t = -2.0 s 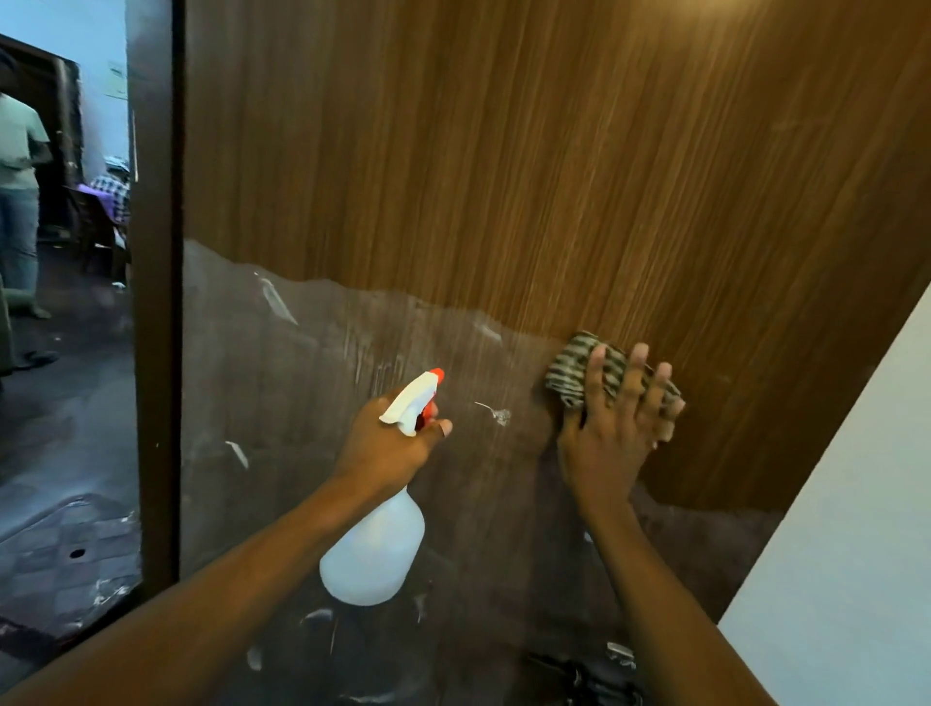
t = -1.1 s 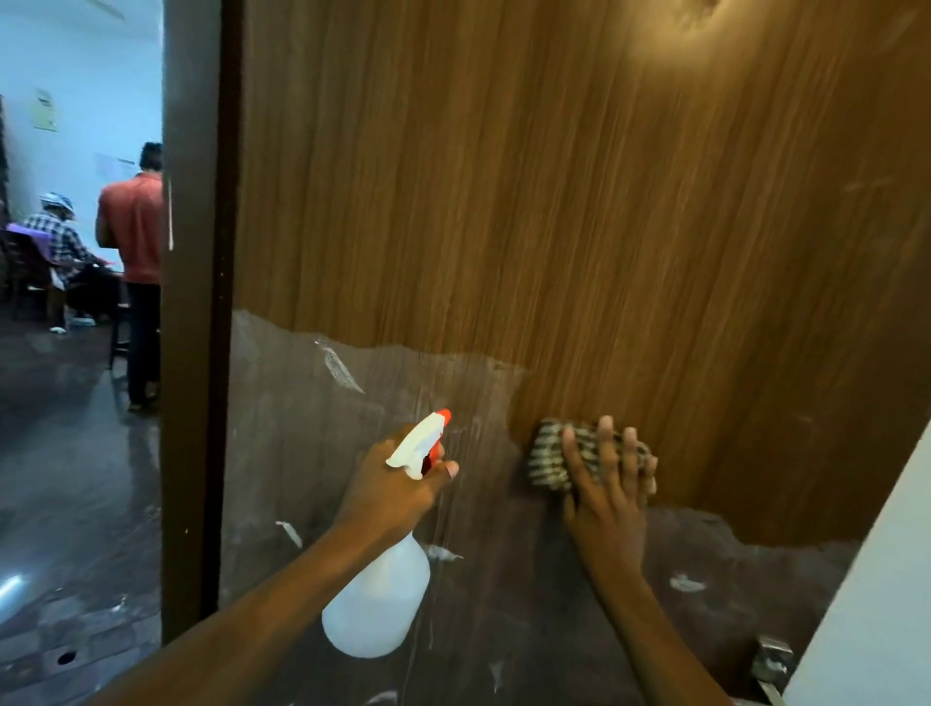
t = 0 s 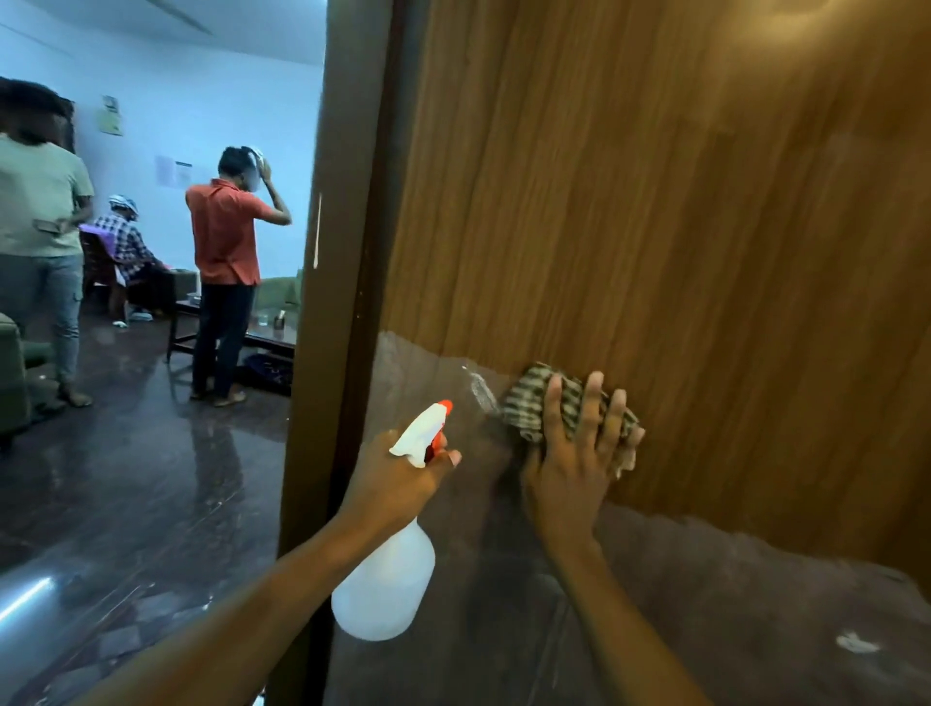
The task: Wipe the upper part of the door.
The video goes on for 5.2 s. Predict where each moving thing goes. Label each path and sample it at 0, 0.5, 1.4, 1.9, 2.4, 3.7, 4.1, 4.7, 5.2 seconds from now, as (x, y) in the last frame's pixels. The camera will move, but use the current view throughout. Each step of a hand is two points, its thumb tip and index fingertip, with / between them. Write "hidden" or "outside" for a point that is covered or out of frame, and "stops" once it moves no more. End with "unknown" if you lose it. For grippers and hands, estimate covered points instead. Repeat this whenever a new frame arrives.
white spray bottle with orange nozzle: (393, 542) (273, 541) (256, 583) (324, 569) (386, 599) outside outside outside outside
checkered cleaning cloth: (564, 412) (478, 392) (405, 526) (430, 541) (503, 538) (789, 589) (738, 633) (857, 654) (929, 657)
left hand: (455, 448)/(438, 425) (352, 448)/(348, 410) (340, 498)/(340, 451) (395, 490)/(393, 447) (459, 520)/(446, 481) (640, 644)/(609, 602) (723, 665)/(692, 602) (782, 679)/(734, 622) (876, 702)/(824, 655)
right hand: (544, 437)/(561, 379) (453, 414)/(476, 354) (408, 544)/(385, 496) (423, 563)/(403, 519) (496, 556)/(479, 512) (764, 617)/(803, 558) (740, 667)/(731, 599) (852, 689)/(880, 626) (916, 676)/outside

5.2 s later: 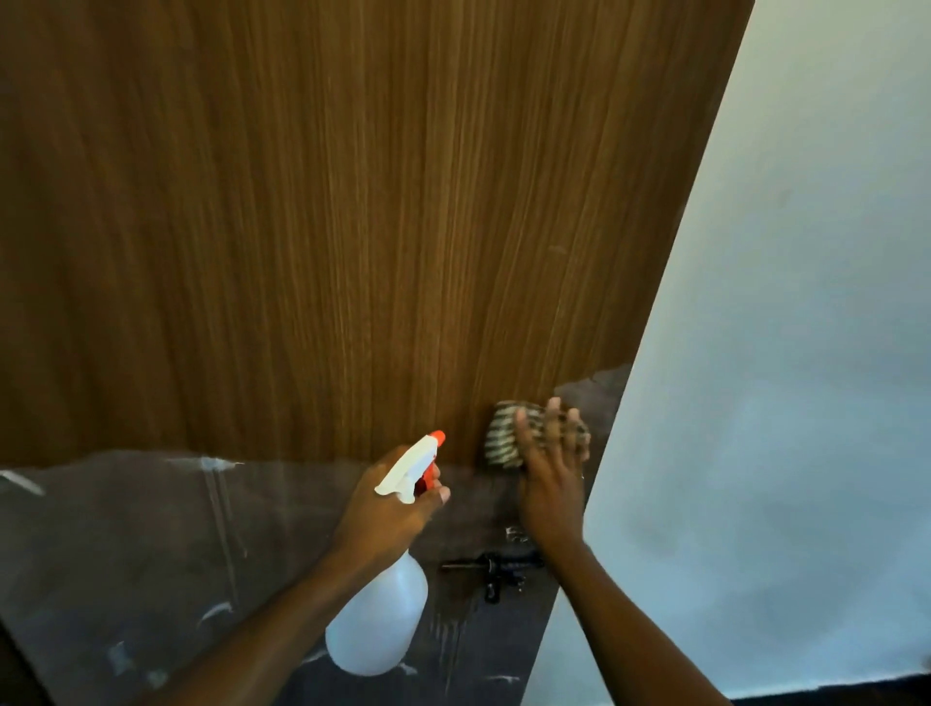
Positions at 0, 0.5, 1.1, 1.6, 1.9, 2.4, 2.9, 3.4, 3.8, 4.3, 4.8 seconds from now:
white spray bottle with orange nozzle: (387, 572) (440, 589) (491, 645) (479, 663) (478, 655) (486, 660) (445, 662) outside outside outside outside
checkered cleaning cloth: (531, 435) (584, 442) (597, 475) (581, 485) (542, 492) (574, 470) (527, 469) (487, 480) (444, 492) (404, 498) (337, 511)
left hand: (441, 482)/(417, 456) (493, 502)/(459, 481) (540, 552)/(497, 520) (528, 566)/(490, 538) (530, 560)/(484, 530) (533, 561)/(487, 531) (489, 558)/(452, 534) (386, 589)/(369, 573) (292, 605)/(267, 584) (303, 607)/(293, 590) (233, 606)/(212, 592)
right hand: (530, 453)/(530, 405) (569, 464)/(577, 415) (615, 497)/(587, 456) (596, 517)/(590, 470) (531, 547)/(521, 497) (585, 498)/(583, 464) (533, 489)/(539, 453) (491, 499)/(500, 473) (439, 521)/(440, 482) (396, 528)/(379, 492) (324, 541)/(308, 509)

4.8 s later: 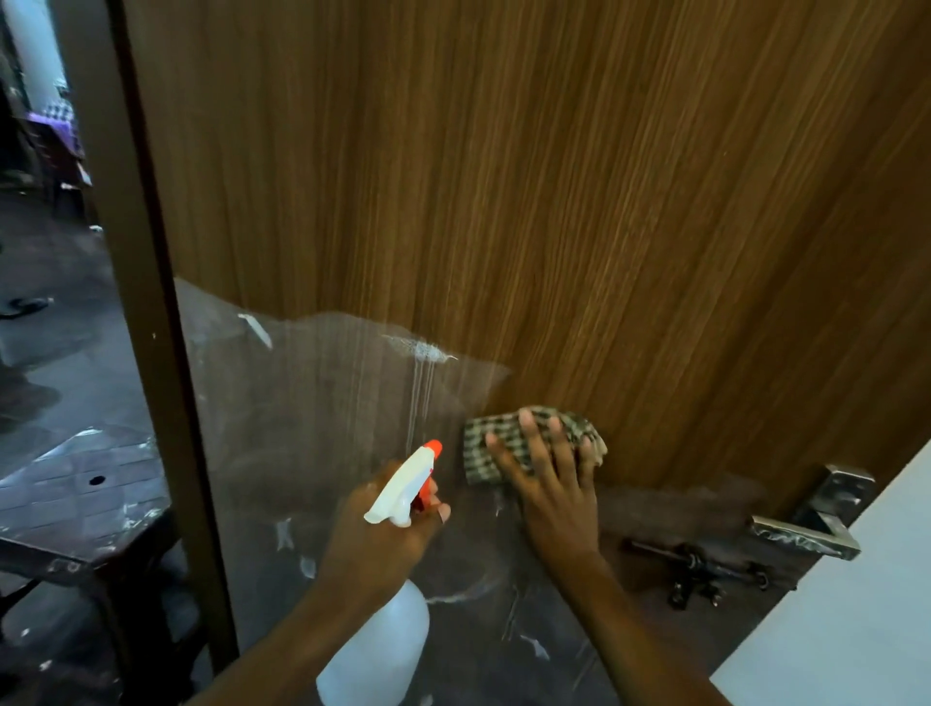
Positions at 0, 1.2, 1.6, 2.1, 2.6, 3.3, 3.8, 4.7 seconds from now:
white spray bottle with orange nozzle: (383, 598) (218, 545) (151, 520) (67, 455) outside (40, 469) (85, 480) (280, 542)
checkered cleaning cloth: (529, 444) (436, 376) (366, 400) (304, 391) (249, 414) (284, 403) (337, 441) (436, 500)
left hand: (443, 503)/(424, 480) (291, 447)/(280, 421) (237, 427)/(221, 413) (164, 382)/(149, 350) (109, 383)/(97, 352) (144, 421)/(143, 387) (185, 435)/(183, 393) (355, 485)/(354, 452)
right hand: (508, 473)/(502, 432) (425, 411)/(418, 353) (378, 427)/(333, 383) (315, 427)/(270, 370) (251, 450)/(220, 390) (264, 413)/(293, 379) (324, 465)/(334, 412) (444, 521)/(423, 475)

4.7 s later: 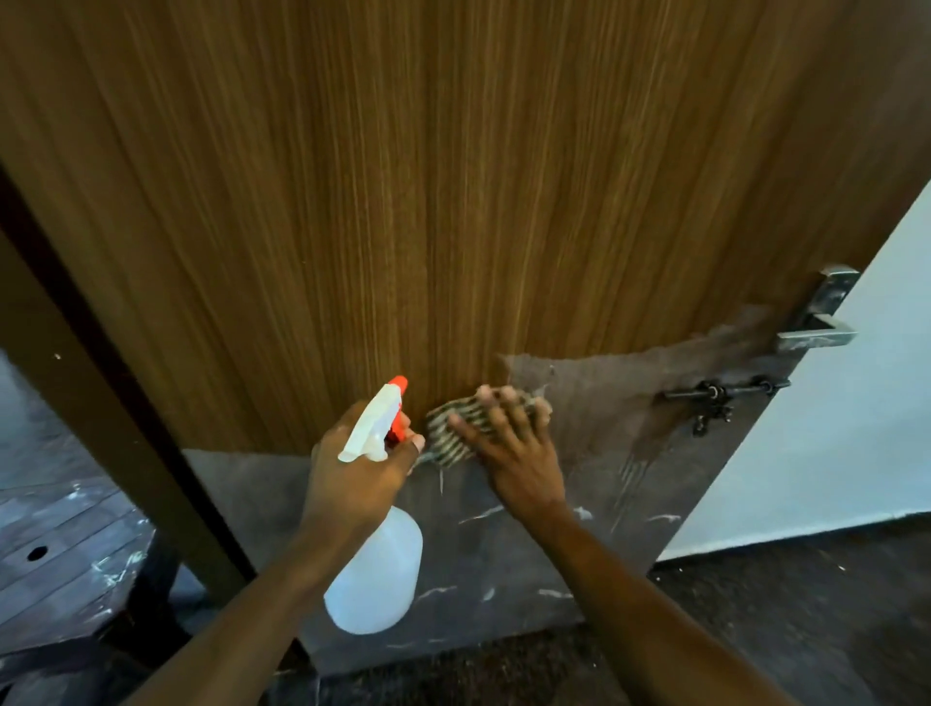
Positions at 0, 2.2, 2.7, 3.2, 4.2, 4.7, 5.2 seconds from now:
white spray bottle with orange nozzle: (374, 525) (710, 456) (817, 445) (883, 506) (891, 484) (845, 492) (849, 486)
checkered cleaning cloth: (477, 425) (745, 339) (737, 355) (916, 393) (853, 338) (851, 313) (778, 333)
left hand: (423, 438)/(411, 405) (761, 375)/(683, 347) (865, 355)/(753, 332) (899, 409)/(827, 401) (865, 400)/(836, 383) (836, 408)/(768, 388) (845, 402)/(777, 381)
right hand: (487, 441)/(460, 406) (724, 354)/(725, 352) (709, 383)/(731, 366) (917, 392)/(918, 391) (848, 349)/(871, 331) (860, 341)/(861, 306) (759, 374)/(757, 330)

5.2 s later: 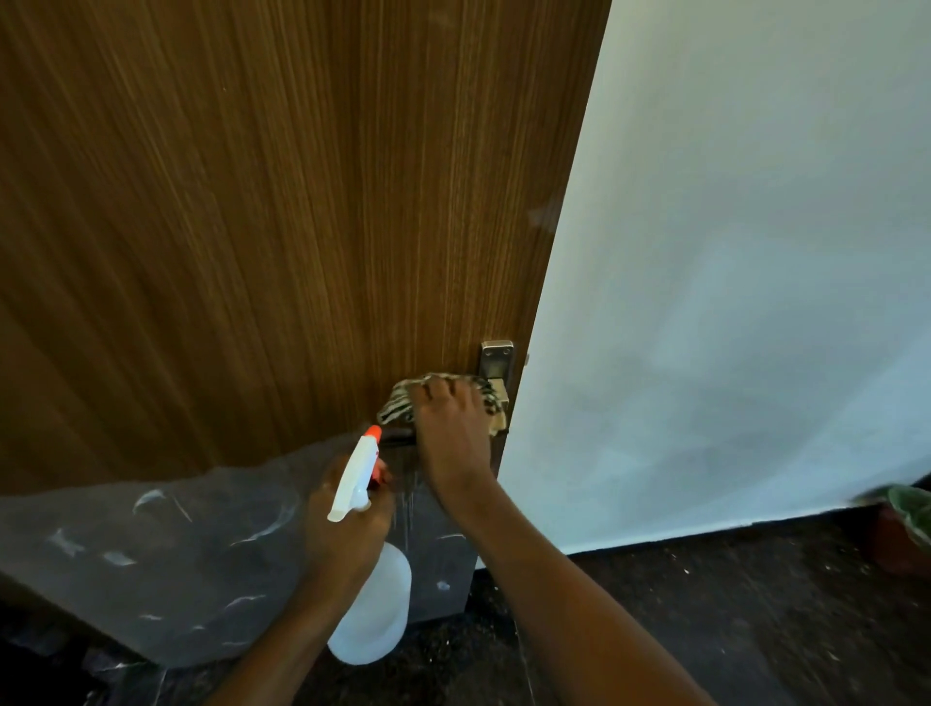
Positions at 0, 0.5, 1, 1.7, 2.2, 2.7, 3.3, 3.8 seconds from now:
white spray bottle with orange nozzle: (365, 562) (380, 562) (406, 549) (412, 561) (437, 557) (436, 555) (354, 576) (400, 558)
checkered cleaning cloth: (439, 399) (519, 398) (504, 380) (530, 369) (515, 416) (506, 418) (415, 442) (545, 451)
left hand: (393, 485)/(357, 460) (412, 481)/(390, 460) (442, 465)/(417, 441) (452, 472)/(419, 451) (478, 471)/(446, 439) (476, 470)/(439, 437) (392, 492)/(352, 467) (438, 487)/(416, 492)
right hand: (415, 437)/(418, 396) (535, 428)/(527, 381) (517, 393)/(510, 366) (545, 361)/(541, 341) (524, 401)/(524, 393) (505, 417)/(511, 412) (415, 436)/(426, 431) (542, 446)/(556, 437)

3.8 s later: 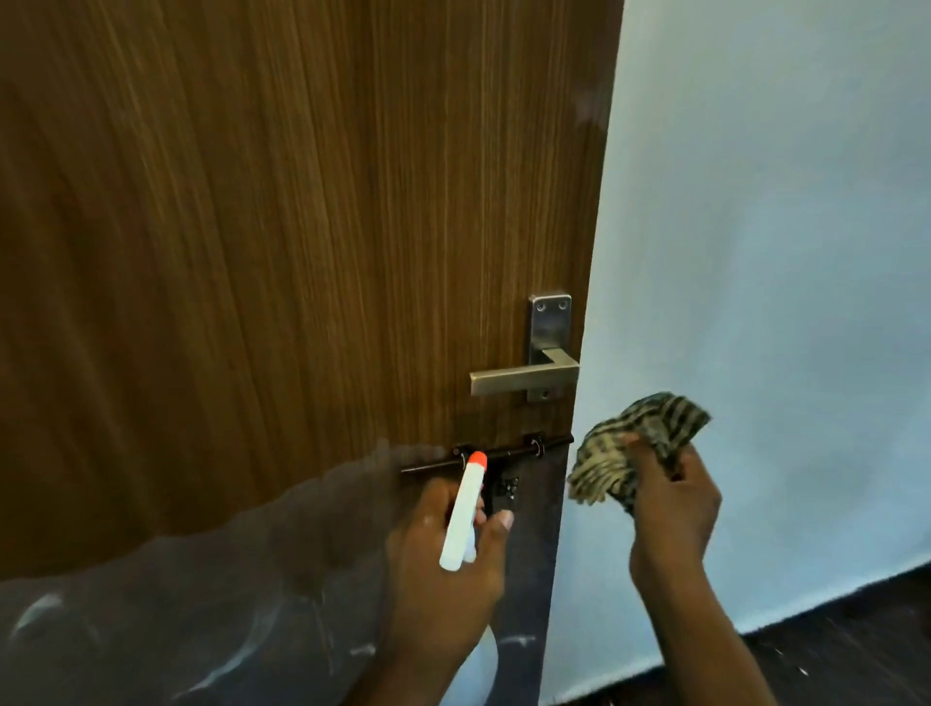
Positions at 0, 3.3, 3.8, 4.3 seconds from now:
white spray bottle with orange nozzle: (465, 626) outside outside outside
checkered cleaning cloth: (636, 447) hidden hidden (373, 507)
left hand: (506, 497)/(477, 502) outside/(382, 659) (401, 694)/(389, 652) (318, 687)/(291, 641)

